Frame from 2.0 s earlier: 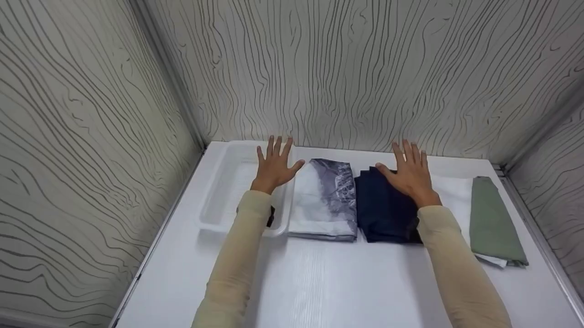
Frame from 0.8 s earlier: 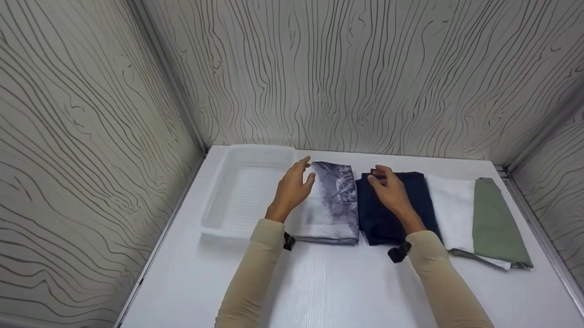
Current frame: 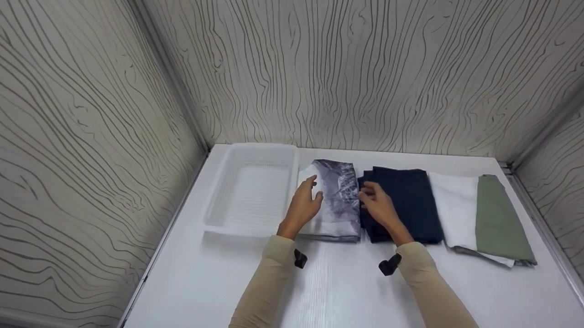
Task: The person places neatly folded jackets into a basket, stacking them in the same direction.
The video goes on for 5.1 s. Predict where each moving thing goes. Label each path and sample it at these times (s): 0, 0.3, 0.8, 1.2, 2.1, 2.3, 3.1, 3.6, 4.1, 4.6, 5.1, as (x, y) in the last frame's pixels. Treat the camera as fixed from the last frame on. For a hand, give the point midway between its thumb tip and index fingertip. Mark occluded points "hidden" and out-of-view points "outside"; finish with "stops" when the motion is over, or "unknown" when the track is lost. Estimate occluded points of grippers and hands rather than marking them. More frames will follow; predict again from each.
white and purple-gray folded jacket: (328, 200) (328, 200) (328, 200) (328, 200) (327, 204) (329, 206) (329, 207) (329, 203) (331, 202) (336, 203) (340, 201)
left hand: (326, 191) (328, 198) (322, 206) (313, 210) (307, 209) (311, 210) (313, 209) (308, 204) (309, 204) (321, 204) (326, 202)
right hand: (368, 195) (367, 199) (366, 205) (364, 208) (360, 210) (360, 211) (357, 208) (356, 204) (360, 199) (367, 194) (363, 199)

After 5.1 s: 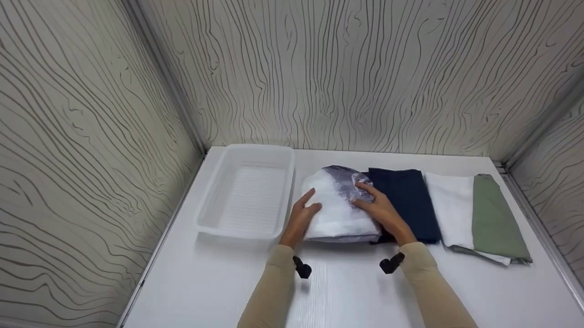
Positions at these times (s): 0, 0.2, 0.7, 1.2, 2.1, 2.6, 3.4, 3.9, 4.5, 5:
white and purple-gray folded jacket: (339, 202) (339, 201) (340, 194) (336, 186) (317, 178) (304, 175) (284, 176) (271, 177) (260, 178) (255, 181)
left hand: (324, 203) (326, 200) (327, 193) (322, 185) (301, 176) (288, 174) (269, 173) (257, 175) (247, 178) (241, 181)
right hand: (361, 199) (363, 198) (365, 193) (363, 186) (345, 177) (331, 175) (312, 174) (300, 176) (288, 179) (282, 183)

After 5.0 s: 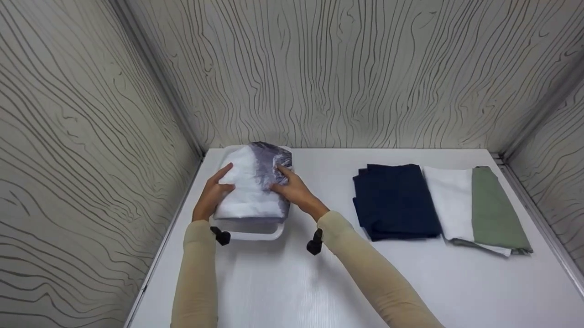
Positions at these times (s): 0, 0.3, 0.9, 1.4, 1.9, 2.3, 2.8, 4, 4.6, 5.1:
white and purple-gray folded jacket: (254, 182) (252, 184) (250, 191) stops
left hand: (240, 183) (238, 185) (237, 193) (235, 200) (236, 192) (258, 183) (289, 179) (351, 192) (360, 203) (361, 208)
right hand: (281, 182) (279, 185) (275, 195) (280, 200) (288, 193) (310, 186) (347, 183) (409, 187) (428, 196) (432, 201)

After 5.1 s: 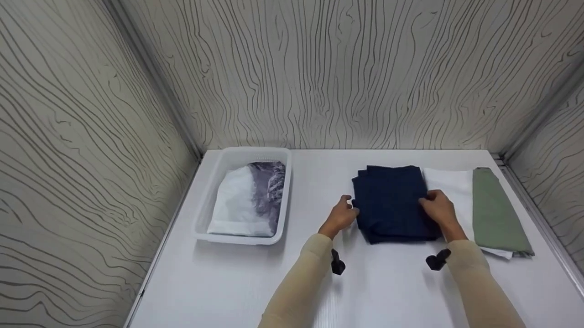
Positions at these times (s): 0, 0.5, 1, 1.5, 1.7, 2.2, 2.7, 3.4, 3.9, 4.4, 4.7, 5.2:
navy folded jacket: (393, 203) (386, 205) (379, 207) (368, 210) (364, 213) (359, 214) (358, 212) (356, 209) (355, 204) (354, 197) (352, 193) (350, 190)
left hand: (361, 211) (356, 209) (347, 207) (338, 208) (338, 209) (337, 209) (337, 205) (332, 195) (339, 194) (340, 190) (337, 184) (333, 181)
right hand: (433, 203) (428, 205) (421, 207) (406, 207) (400, 207) (392, 207) (390, 206) (383, 201) (382, 194) (382, 187) (382, 183) (379, 183)

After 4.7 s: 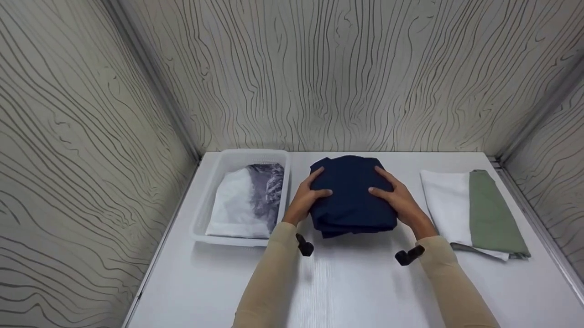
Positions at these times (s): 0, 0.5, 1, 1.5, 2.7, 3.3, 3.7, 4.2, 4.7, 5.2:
navy folded jacket: (350, 195) (348, 192) (343, 187) (332, 183) (299, 177) (284, 174) (272, 176) (258, 180) (250, 186) (249, 195)
left hand: (335, 186) (331, 183) (325, 178) (315, 175) (283, 169) (269, 167) (257, 168) (245, 172) (237, 177) (233, 181)

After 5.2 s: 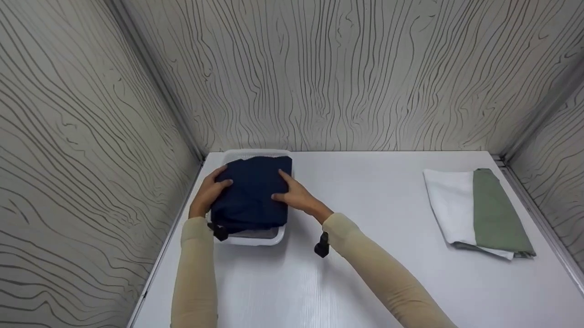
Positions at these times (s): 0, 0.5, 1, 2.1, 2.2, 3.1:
left hand: (237, 180) (236, 195) (240, 202) (282, 186) (289, 186) (355, 192)
right hand: (283, 190) (287, 206) (281, 217) (328, 198) (335, 197) (399, 191)

